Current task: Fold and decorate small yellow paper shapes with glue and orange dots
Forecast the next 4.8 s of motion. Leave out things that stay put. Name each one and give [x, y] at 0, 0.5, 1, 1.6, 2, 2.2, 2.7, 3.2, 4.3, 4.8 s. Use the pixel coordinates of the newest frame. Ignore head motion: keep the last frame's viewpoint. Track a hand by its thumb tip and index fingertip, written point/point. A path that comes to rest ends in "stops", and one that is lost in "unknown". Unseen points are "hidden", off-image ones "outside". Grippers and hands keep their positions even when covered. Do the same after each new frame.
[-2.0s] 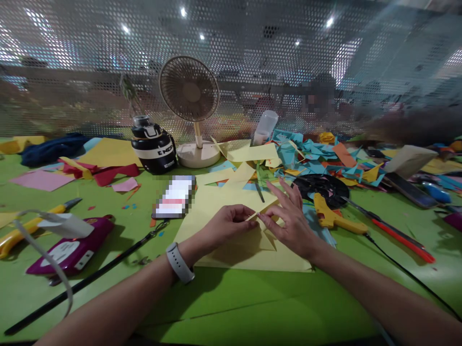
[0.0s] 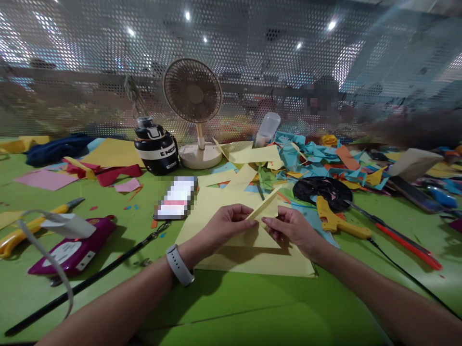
folded yellow paper shape: [260, 219] [260, 219] [259, 218] [260, 220] [260, 220] [260, 221] [260, 219] [261, 220] [251, 226] [248, 230]
right hand: [262, 219]/[267, 224] [261, 220]/[265, 224] [261, 219]/[265, 224] [261, 220]/[267, 225] [262, 221]/[267, 229] [262, 224]/[270, 234] [260, 227]/[266, 236] [266, 218]/[266, 234] [266, 242]/[252, 238] [257, 244]/[248, 245]

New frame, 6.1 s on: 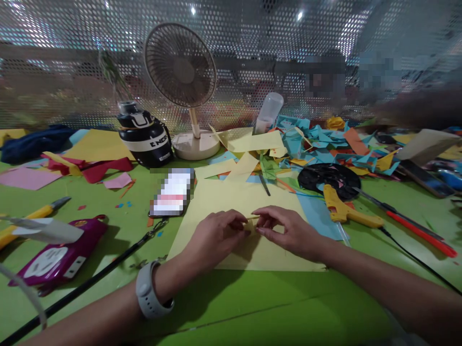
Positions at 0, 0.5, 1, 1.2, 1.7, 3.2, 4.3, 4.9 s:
left hand: [245, 232]/[247, 226] [248, 231]/[244, 235] unknown
right hand: [260, 231]/[252, 216] [261, 229]/[253, 221] [263, 235]/[251, 233] [262, 235]/[249, 233] [263, 235]/[249, 231] [265, 238]/[255, 229] [257, 237]/[264, 238] [255, 240]/[263, 238]

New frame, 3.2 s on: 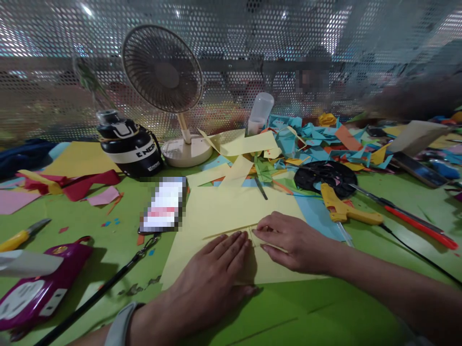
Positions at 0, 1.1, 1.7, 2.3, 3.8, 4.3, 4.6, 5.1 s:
folded yellow paper shape: [250, 234] [251, 235] [247, 238] [259, 237] [252, 209] [254, 218] [257, 218] [259, 225]
left hand: [254, 291]/[251, 244] [261, 295]/[251, 244] [247, 302]/[243, 250] [263, 299]/[256, 248] [254, 213]/[248, 210] [256, 217]/[249, 213] [260, 219]/[251, 215] [262, 219]/[252, 224]
right hand: [265, 247]/[253, 238] [257, 247]/[264, 246] [254, 250]/[263, 246] [262, 229]/[261, 226] [272, 212]/[261, 217] [269, 212]/[261, 213] [267, 211]/[264, 212] [266, 215]/[267, 214]

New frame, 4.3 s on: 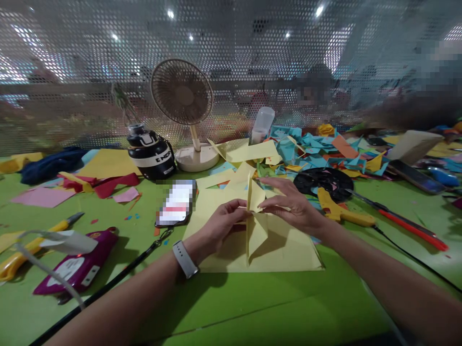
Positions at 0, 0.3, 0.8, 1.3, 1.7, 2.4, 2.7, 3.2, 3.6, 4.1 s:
folded yellow paper shape: [253, 213] [256, 213] [257, 219] [260, 220] stops
left hand: [255, 212]/[250, 210] [258, 214]/[251, 211] [260, 214]/[251, 218] [263, 215]/[257, 220] [262, 217]/[257, 220] [264, 218]/[257, 219] [267, 213]/[259, 219] [266, 214]/[255, 220] [266, 214]/[260, 218] [264, 214]/[261, 217]
right hand: [266, 208]/[260, 209] [265, 207]/[263, 209] [263, 210]/[264, 210] [264, 211]/[265, 213] [264, 207]/[266, 209] [263, 205]/[266, 207] [263, 206]/[265, 208] [266, 207]/[267, 206] [264, 206]/[267, 206] [265, 208]/[264, 190]

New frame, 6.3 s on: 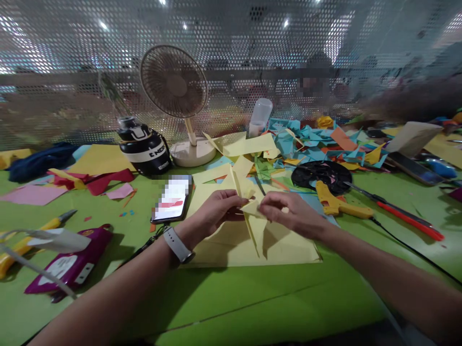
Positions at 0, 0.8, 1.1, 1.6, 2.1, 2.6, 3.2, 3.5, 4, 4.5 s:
right hand: [260, 207]/[265, 212] [255, 208]/[266, 208] [256, 204]/[262, 204] [259, 205]/[254, 200] [261, 209]/[256, 204] [259, 214]/[254, 211] [260, 215]/[256, 212] [255, 205]/[263, 220] [252, 210]/[262, 225] [256, 208]/[262, 224]

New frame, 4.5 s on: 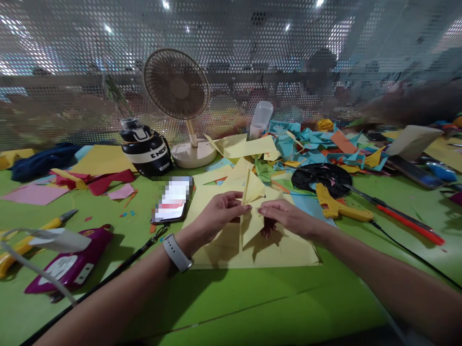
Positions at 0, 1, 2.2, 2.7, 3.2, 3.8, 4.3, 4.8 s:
folded yellow paper shape: [251, 210] [257, 211] [247, 210] [251, 231] [249, 220] [251, 204] [238, 208] [242, 208]
left hand: [254, 208]/[250, 199] [258, 223]/[266, 215] [249, 208]/[252, 208] [251, 230]/[256, 236] [230, 220]/[234, 219] [248, 196]/[249, 199] unknown
right hand: [257, 210]/[262, 226] [254, 214]/[258, 204] [259, 203]/[258, 197] [262, 223]/[264, 227] [269, 217]/[272, 219] [256, 210]/[258, 210] [253, 226]/[258, 229] [258, 225]/[249, 220]

